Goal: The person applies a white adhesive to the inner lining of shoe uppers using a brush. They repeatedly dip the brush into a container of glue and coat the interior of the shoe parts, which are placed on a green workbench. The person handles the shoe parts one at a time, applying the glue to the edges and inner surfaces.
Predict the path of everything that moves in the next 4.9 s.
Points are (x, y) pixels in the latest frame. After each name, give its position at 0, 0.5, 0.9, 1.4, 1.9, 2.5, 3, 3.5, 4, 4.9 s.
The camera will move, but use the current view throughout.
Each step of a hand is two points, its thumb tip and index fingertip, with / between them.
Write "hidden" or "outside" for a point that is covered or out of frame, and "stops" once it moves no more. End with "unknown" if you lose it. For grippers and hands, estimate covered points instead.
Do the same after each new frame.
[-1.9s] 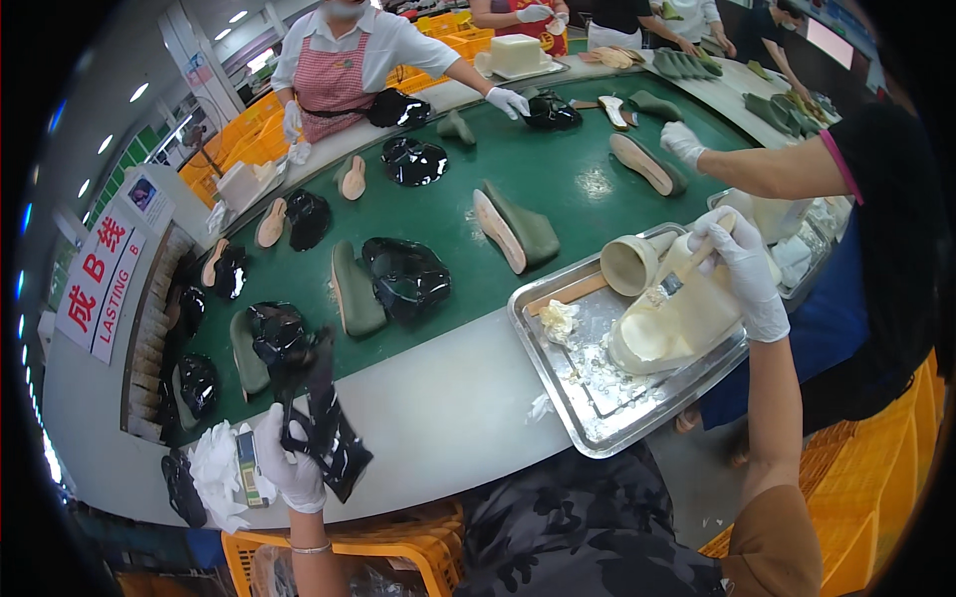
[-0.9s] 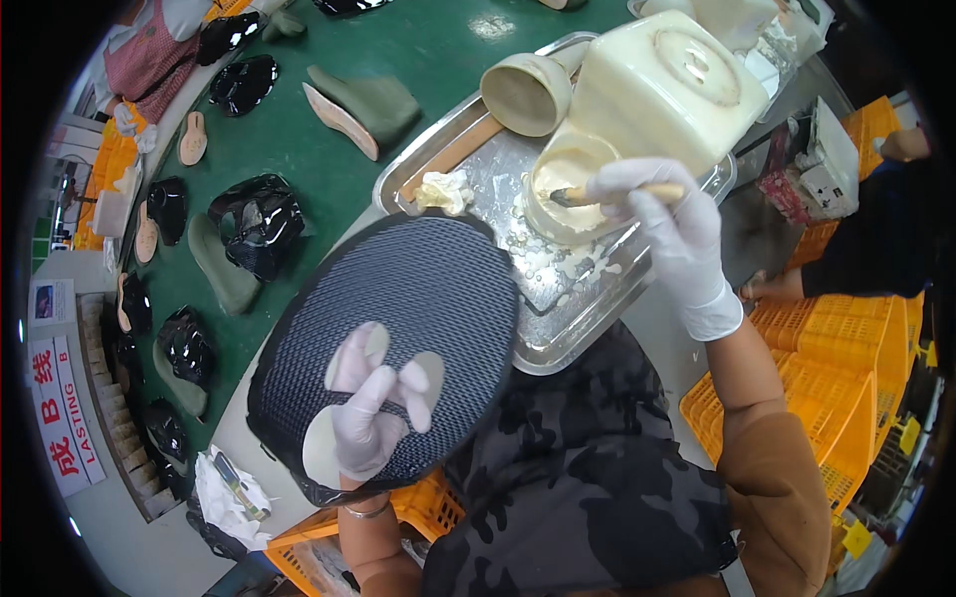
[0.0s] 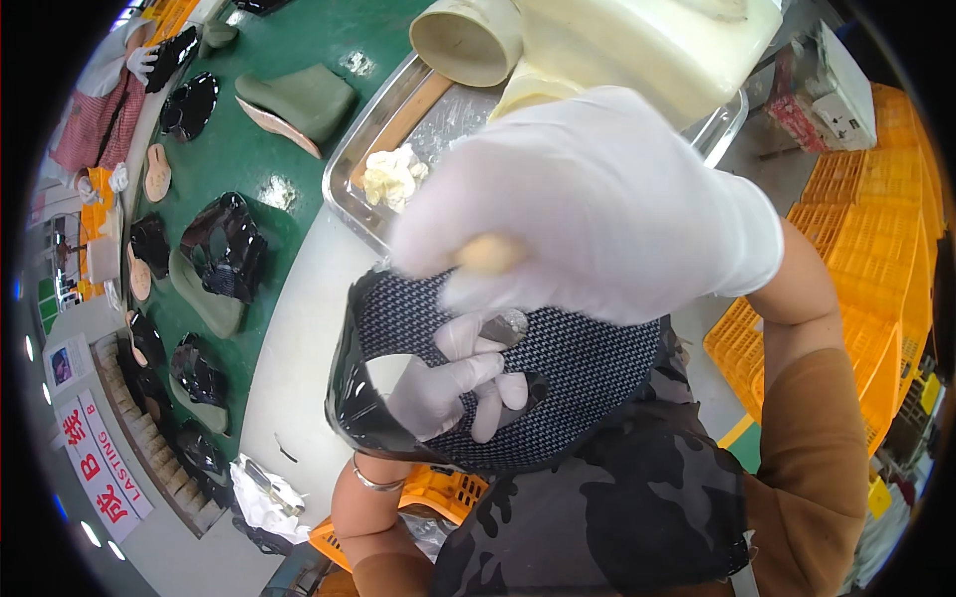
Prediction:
wooden-handled glue brush: (481, 257) (583, 172) (631, 224) (595, 215) (576, 232) (579, 328) (542, 430) (530, 476) (536, 432) (460, 272)
glossy black shoe upper with mesh lining: (493, 366) (452, 358) (417, 342) (391, 343) (381, 334) (354, 330) (324, 350) (295, 481) (296, 471) (321, 372)
left hand: (488, 365)/(514, 339) (444, 367)/(455, 322) (414, 363)/(390, 308) (394, 388)/(357, 334) (401, 370)/(352, 335) (359, 360)/(307, 338) (336, 384)/(298, 340) (310, 467)/(269, 479) (330, 480)/(284, 429) (315, 409)/(281, 383)
right hand: (467, 291)/(448, 236) (578, 198)/(554, 159) (713, 215)/(664, 180) (661, 182)/(634, 148) (619, 182)/(597, 153) (564, 310)/(566, 250) (548, 415)/(545, 379) (538, 504)/(532, 441) (513, 463)/(530, 401) (460, 259)/(456, 217)

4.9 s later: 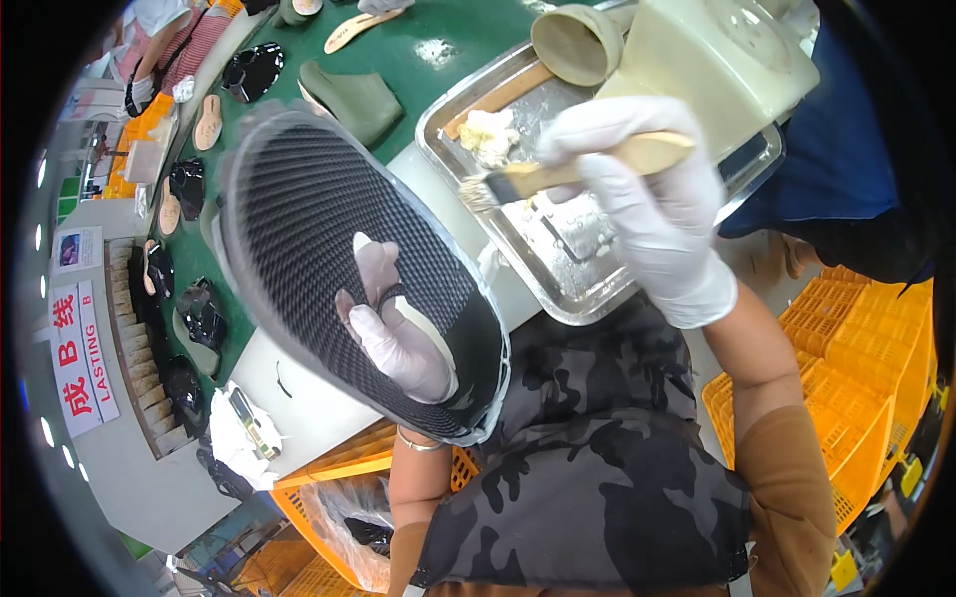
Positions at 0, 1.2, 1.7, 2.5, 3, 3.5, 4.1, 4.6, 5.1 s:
wooden-handled glue brush: (575, 169) (688, 35) (704, 45) outside outside outside outside (681, 26) (679, 25)
glossy black shoe upper with mesh lining: (370, 281) (399, 66) (347, 110) stops
stack of glossy black shoe uppers: hidden hidden hidden (384, 487) (389, 486) (395, 499) (390, 516) stops
left hand: (353, 313)/(329, 277) (346, 72)/(348, 50) (269, 371)/(253, 357) (393, 462)/(364, 467) (419, 480)/(392, 485) (380, 480)/(345, 493) (378, 491)/(345, 478) (376, 489)/(354, 480) (381, 493)/(343, 485)
right hand: (576, 162)/(586, 127) (691, 4)/(688, 6) (722, 8)/outside outside outside outside outside outside outside

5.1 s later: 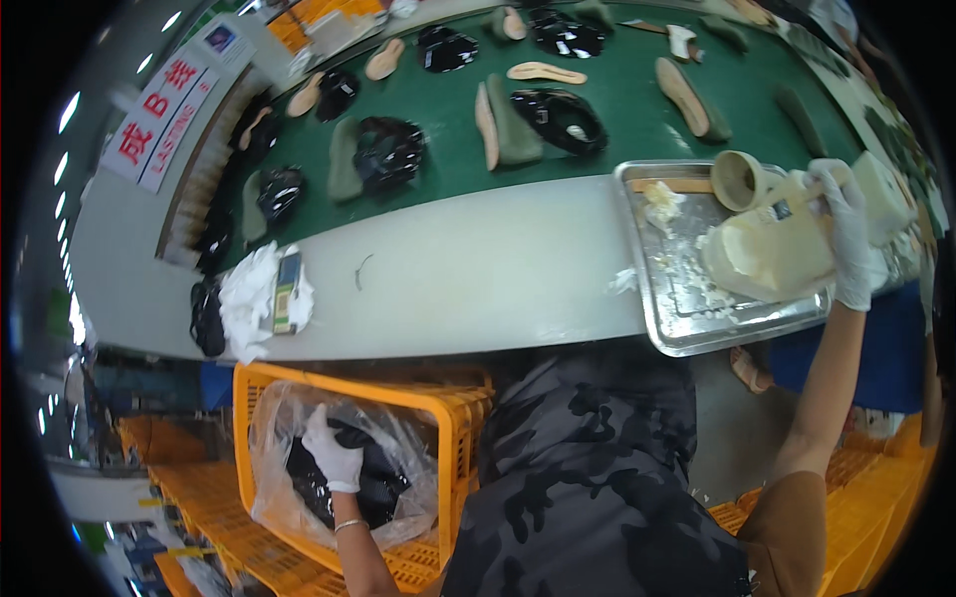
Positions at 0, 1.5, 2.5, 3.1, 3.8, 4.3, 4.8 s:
wooden-handled glue brush: (804, 197) (815, 203) (805, 211) (793, 241) (773, 259) (780, 263) (795, 227)
stack of glossy black shoe uppers: (347, 472) (362, 295) (375, 265) stops
glossy black shoe upper with mesh lining: hidden hidden (348, 270) (417, 242) (545, 243) (623, 289) (643, 297)
left hand: (350, 441)/(323, 409) (401, 365)/(370, 345) (317, 328)/(312, 300) (371, 252)/(335, 221) (538, 229)/(539, 249) (604, 277)/(630, 279) (644, 284)/(661, 282)
right hand: (824, 171)/(814, 170) (839, 185)/(828, 175) (829, 184)/(822, 180) (812, 239)/(808, 227) (774, 258)/(770, 248) (796, 259)/(787, 252) (815, 233)/(797, 213)

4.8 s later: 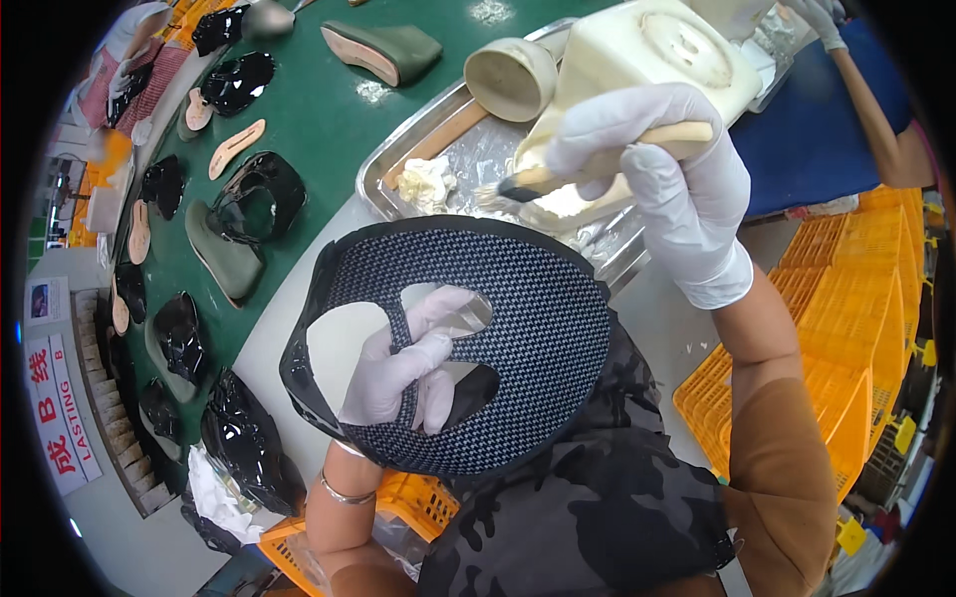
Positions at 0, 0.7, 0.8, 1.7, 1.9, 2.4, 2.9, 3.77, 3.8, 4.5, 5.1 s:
wooden-handled glue brush: (595, 164) (642, 183) (610, 177) (628, 194) (620, 259) (594, 290) (576, 305) (539, 354) (530, 363) (535, 326) (574, 323)
glossy black shoe upper with mesh lining: (448, 346) (457, 343) (463, 349) (401, 356) (382, 342) (360, 331) (367, 328) (315, 292) (297, 280) (239, 310) (284, 440)
left hand: (435, 338)/(464, 302) (447, 338)/(460, 298) (451, 342)/(464, 302) (374, 372)/(376, 318) (359, 363)/(349, 310) (337, 360)/(320, 311) (327, 363)/(321, 309) (249, 362)/(230, 291) (232, 367)/(212, 292) (298, 434)/(287, 268) (400, 432)/(327, 313)
right hand: (646, 159)/(592, 120) (599, 206)/(585, 164) (597, 204)/(576, 165) (674, 171)/(655, 153) (679, 227)/(647, 213) (642, 231)/(625, 229) (623, 240)/(605, 234) (530, 353)/(468, 317) (515, 377)/(441, 340) (530, 299)/(462, 288) (527, 319)/(536, 300)

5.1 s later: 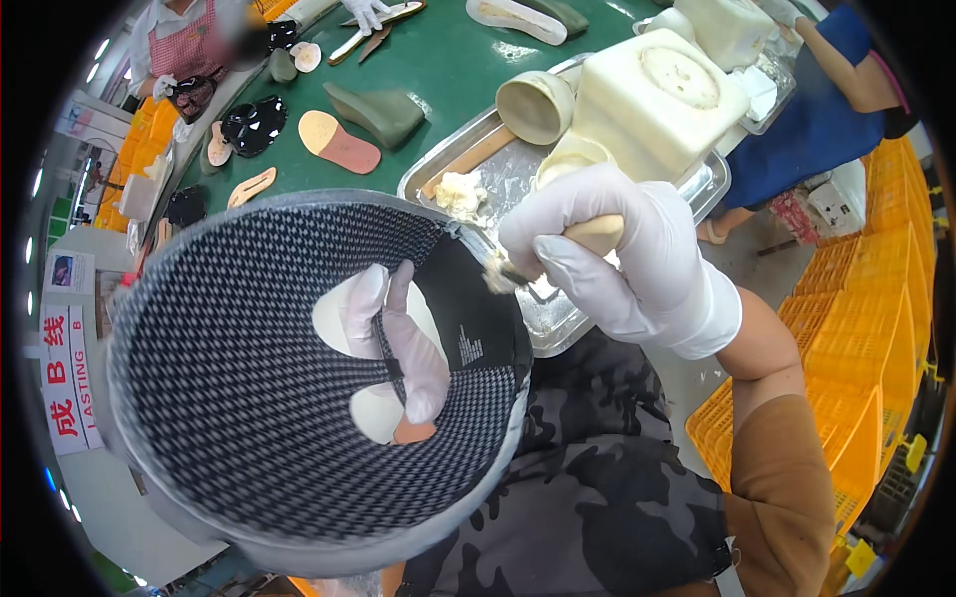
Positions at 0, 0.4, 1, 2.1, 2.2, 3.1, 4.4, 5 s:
wooden-handled glue brush: (556, 251) (547, 259) (597, 295) (604, 167) (630, 134) (633, 78) (627, 79) (634, 82)
glossy black shoe upper with mesh lining: (317, 376) (348, 405) (363, 407) (341, 318) (362, 286) (392, 71) (375, 109) (375, 109)
left hand: (420, 378)/(371, 277) (428, 395)/(360, 288) (450, 422)/(364, 308) (359, 391)/(361, 286) (348, 341)/(397, 278) (361, 89)/(362, 96) outside (417, 402)/(421, 364)
right hand: (524, 251)/(528, 230) (525, 250)/(522, 222) (597, 262)/(576, 240) (619, 170)/(616, 141) (662, 117)/(649, 94) (637, 46)/(631, 51) (630, 35)/(625, 42) (643, 33)/(631, 34)

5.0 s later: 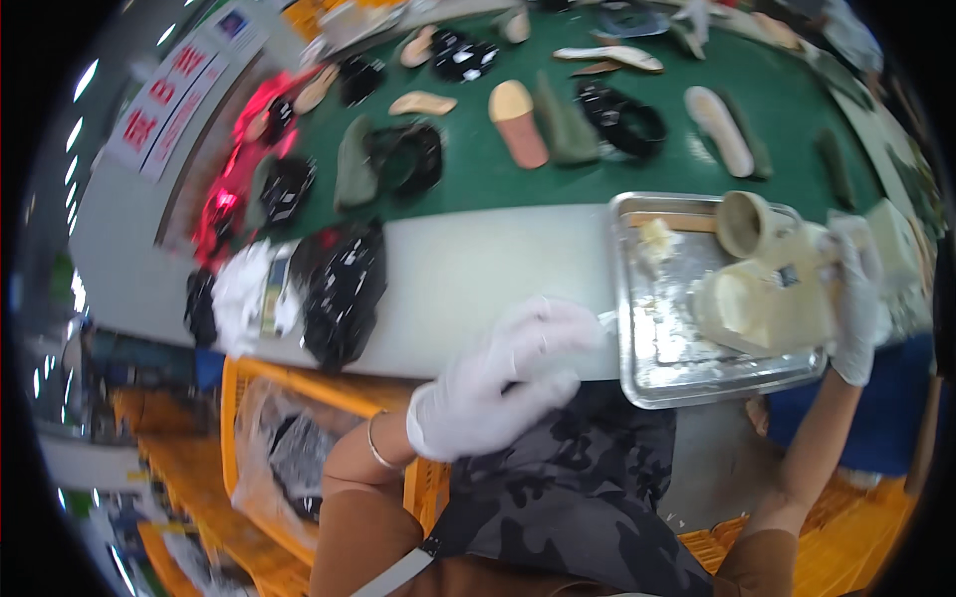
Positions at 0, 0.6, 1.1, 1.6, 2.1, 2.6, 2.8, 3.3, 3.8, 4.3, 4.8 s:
wooden-handled glue brush: (813, 263) (813, 263) (816, 262) (754, 321) (772, 315) (789, 306) (792, 304) (778, 312) (783, 316) (765, 356) (784, 366)
glossy black shoe upper with mesh lining: hidden (331, 281) (293, 337) (548, 357) (559, 318) (607, 372) (633, 390) (643, 385) (634, 372) (612, 334) (617, 324)
left hand: (549, 375)/(583, 351) (306, 318)/(309, 282) (271, 330)/(259, 302) (508, 327)/(525, 343) (520, 266)/(548, 280) (589, 289)/(624, 341) (629, 312)/(651, 377) (644, 313)/(657, 389) (616, 289)/(616, 375) (564, 276)/(621, 298) (549, 297)/(595, 322)
right hand: (842, 234)/(835, 227) (841, 232)/(833, 230) (847, 239)/(839, 235) (739, 332)/(745, 310) (784, 312)/(779, 302) (808, 306)/(797, 291) (778, 298)/(778, 277) (763, 307)/(769, 296) (786, 309)/(776, 291) (796, 362)/(784, 346) (822, 375)/(814, 357)

